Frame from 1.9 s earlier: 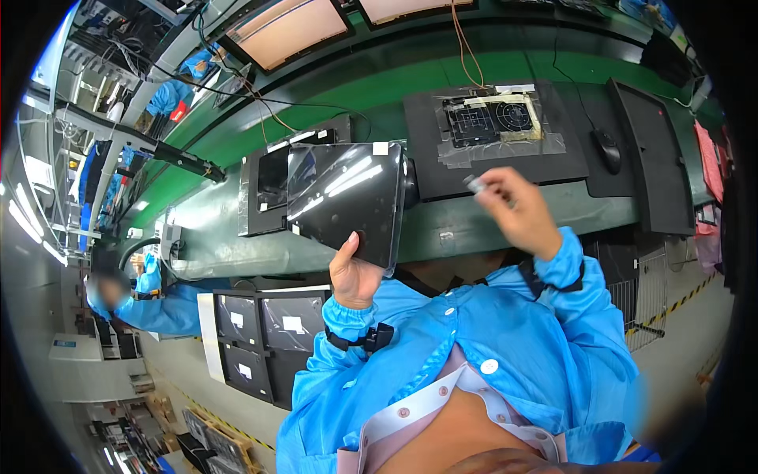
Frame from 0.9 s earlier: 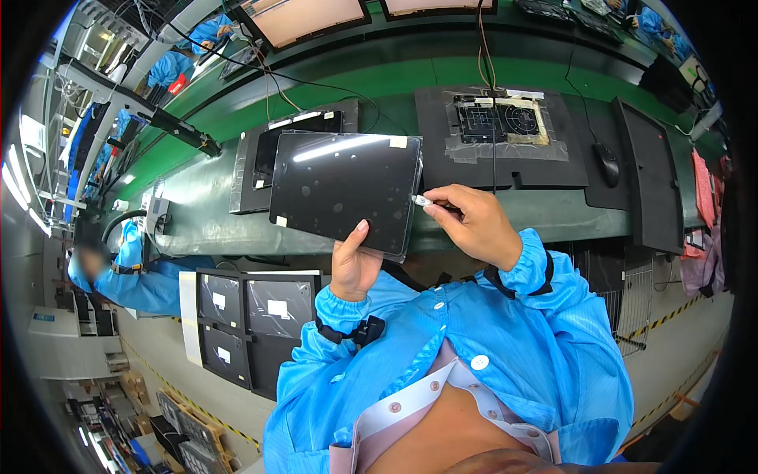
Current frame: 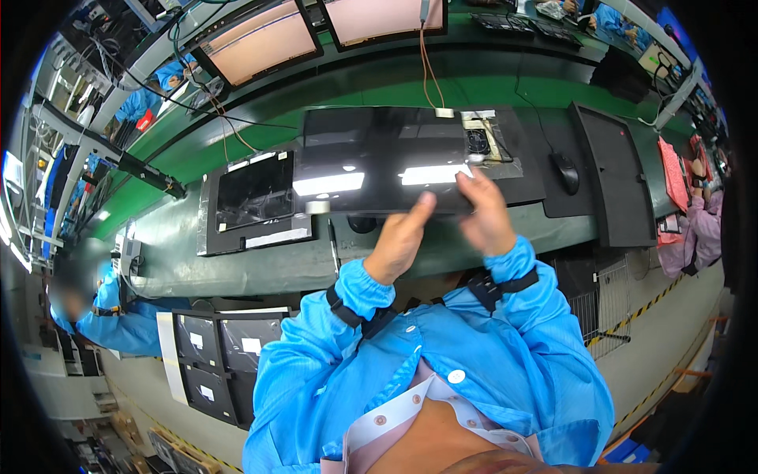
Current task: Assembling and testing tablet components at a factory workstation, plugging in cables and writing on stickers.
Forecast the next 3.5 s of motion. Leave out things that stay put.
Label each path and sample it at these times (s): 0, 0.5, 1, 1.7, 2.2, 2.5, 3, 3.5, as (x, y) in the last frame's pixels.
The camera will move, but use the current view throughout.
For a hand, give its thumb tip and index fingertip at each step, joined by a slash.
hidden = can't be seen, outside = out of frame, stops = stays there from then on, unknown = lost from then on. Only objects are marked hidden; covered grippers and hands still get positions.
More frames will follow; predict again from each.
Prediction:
black tablet in protective film: (384, 161) (468, 152) (464, 155) (454, 152) (450, 153) (450, 151) (460, 149) (460, 149)
black foam tray: (615, 175) (615, 175) (615, 175) (615, 175) (615, 175) (615, 175) (604, 162) (612, 178)
black cable with white plug: (467, 171) (522, 147) stops
left hand: (424, 200)/(435, 194) (444, 198)/(421, 153) (445, 199)/(424, 160) (442, 194)/(424, 160) (434, 198)/(417, 166) (448, 203)/(431, 165) (291, 336)/(277, 332) (289, 327)/(282, 319)
right hand: (465, 171)/(446, 164) (528, 151)/(515, 149) (514, 179)/(519, 162) (478, 156)/(483, 132) (425, 150)/(435, 125) (472, 148)/(472, 115) (598, 199)/(616, 180) (604, 252)/(615, 232)

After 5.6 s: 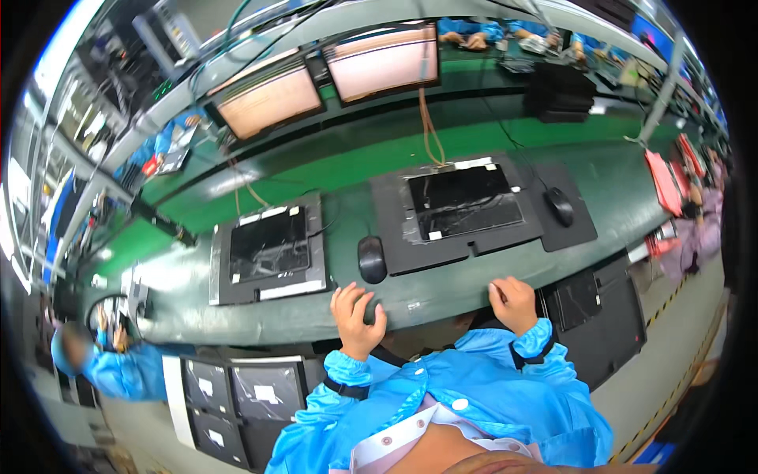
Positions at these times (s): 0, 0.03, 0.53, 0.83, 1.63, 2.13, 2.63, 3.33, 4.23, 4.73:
black tablet in protective film: (269, 245) (269, 245) (269, 245) (269, 245) (259, 254) (277, 356) (292, 328) (286, 336) (286, 451) (202, 432)
black pen: (335, 284) (335, 284) (335, 284) (335, 284) (335, 284) (338, 316) (342, 355) (356, 349) (377, 321) (379, 312)
black cable with plug: (315, 235) (315, 235) (315, 235) (315, 235) (296, 228) (320, 263) (320, 263) hidden hidden hidden
left hand: (376, 308)/(371, 297) (376, 307)/(370, 296) (354, 301)/(345, 292) (300, 283)/(275, 263) (256, 270)/(252, 250) (267, 375)/(261, 360) (301, 352)/(296, 337) (297, 359)/(290, 343) (270, 461)/(255, 469) (318, 414)/(290, 414)
right hand: (494, 287)/(496, 286) (487, 282)/(488, 281) (454, 274)/(456, 271) (354, 250)/(350, 237) (291, 241)/(292, 220) (357, 295)/(342, 273) (335, 356)/(325, 345) (341, 357)/(331, 354) (364, 323)/(357, 324) (370, 305)/(359, 293)

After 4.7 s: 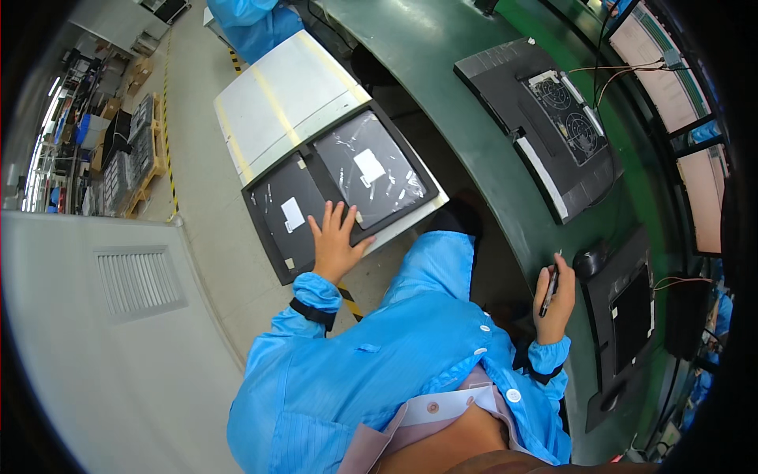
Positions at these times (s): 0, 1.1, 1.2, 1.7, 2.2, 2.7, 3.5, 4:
black foam tray: hidden (535, 462) (535, 462) (489, 439) outside (601, 249) (335, 172) (333, 179)
black foam tray: (338, 190) (284, 100) stops
black pen: (550, 290) (550, 226) stops
left hand: (371, 239)/(353, 209) (507, 212)/(527, 197) (521, 223)/(541, 209) (557, 243)/(574, 231) (574, 293)/(585, 283) (465, 232)/(475, 196) (354, 195)/(369, 199) (347, 196)/(364, 201)
right hand: (547, 272)/(556, 256) (555, 314)/(577, 306) (566, 365)/(578, 365) (441, 452)/(430, 456) outside (599, 325)/(612, 308) (549, 305)/(553, 298) (547, 302)/(552, 297)

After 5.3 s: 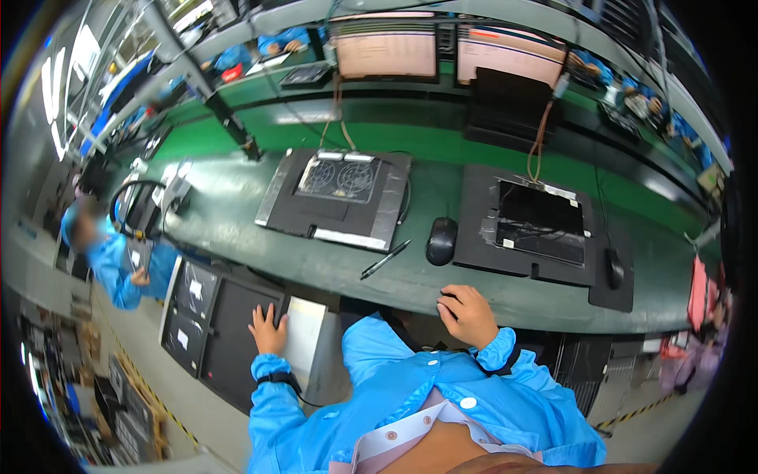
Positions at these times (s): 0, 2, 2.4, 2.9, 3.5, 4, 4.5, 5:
black tablet in protective film: (540, 222) (540, 222) (540, 222) (540, 222) (540, 222) (548, 227) (571, 222) (306, 295)
left hand: (285, 318)/(271, 306) (469, 304)/(477, 287) (468, 304)/(476, 287) (464, 299)/(471, 285) (530, 263)/(535, 224) (542, 268)/(554, 227) (537, 252)/(546, 223) (290, 307)/(300, 291)
right hand: (446, 305)/(446, 300) (540, 298)/(543, 295) (540, 298)/(543, 295) (532, 304)/(533, 293) (583, 241)/(580, 223) (589, 247)/(592, 240) (623, 217)/(625, 205) (412, 252)/(409, 242)

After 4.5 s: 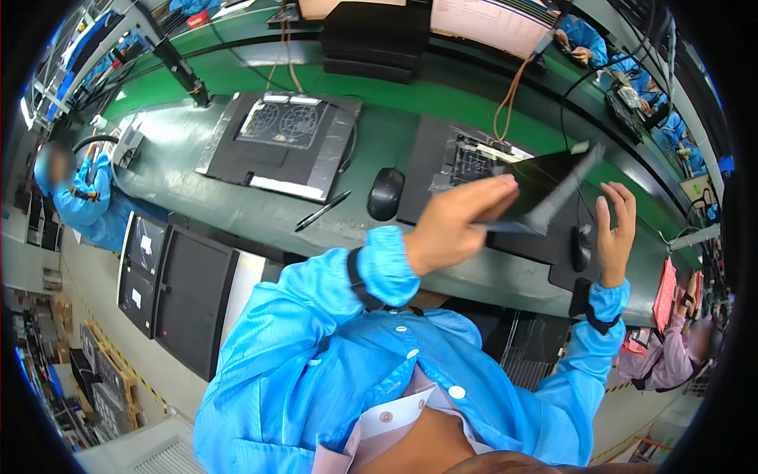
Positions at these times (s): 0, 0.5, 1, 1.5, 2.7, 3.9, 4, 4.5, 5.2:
black tablet in protective film: (539, 190) (246, 245) (231, 225) (247, 216) (200, 262) stops
black tablet in protective film: (545, 338) (545, 338) (545, 338) (545, 338) (545, 338) (545, 338) (545, 338) (543, 355) (466, 252)
black pen: (322, 211) (335, 205) (306, 254) (297, 256) (348, 210) stops
left hand: (495, 218)/(508, 186) (225, 260)/(236, 242) (222, 248)/(237, 225) (233, 242)/(251, 221) (176, 278)/(167, 277) (363, 221)/(366, 217) (365, 220)/(367, 215) (366, 221)/(369, 216) (426, 298)/(439, 274)
right hand: (601, 198)/(605, 186) (358, 203)/(355, 191) (291, 256)/(283, 241) (279, 247)/(274, 237) (432, 242)/(445, 228) (595, 298)/(610, 303) (574, 351)/(576, 361) (556, 362)/(552, 355) (531, 277)/(523, 260)

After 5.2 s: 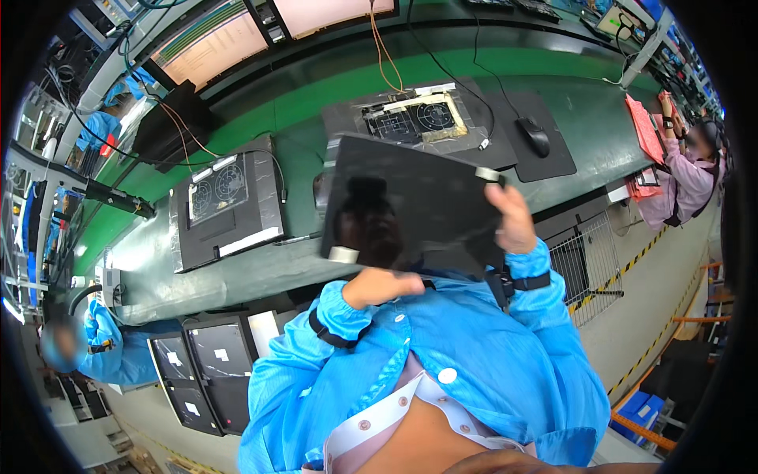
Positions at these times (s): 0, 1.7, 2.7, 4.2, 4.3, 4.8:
black tablet in protective film: (412, 209) (282, 235) (382, 159) (430, 131) stops
black cable with white plug: (484, 143) (356, 223) (468, 142) (488, 118) stops
left hand: (412, 269)/(412, 242) (274, 266)/(280, 253) (408, 209)/(408, 207) (408, 180)/(381, 142) stops
right hand: (497, 191)/(481, 181) (372, 232)/(363, 217) (469, 153)/(448, 149) (486, 158)/(487, 131) stops

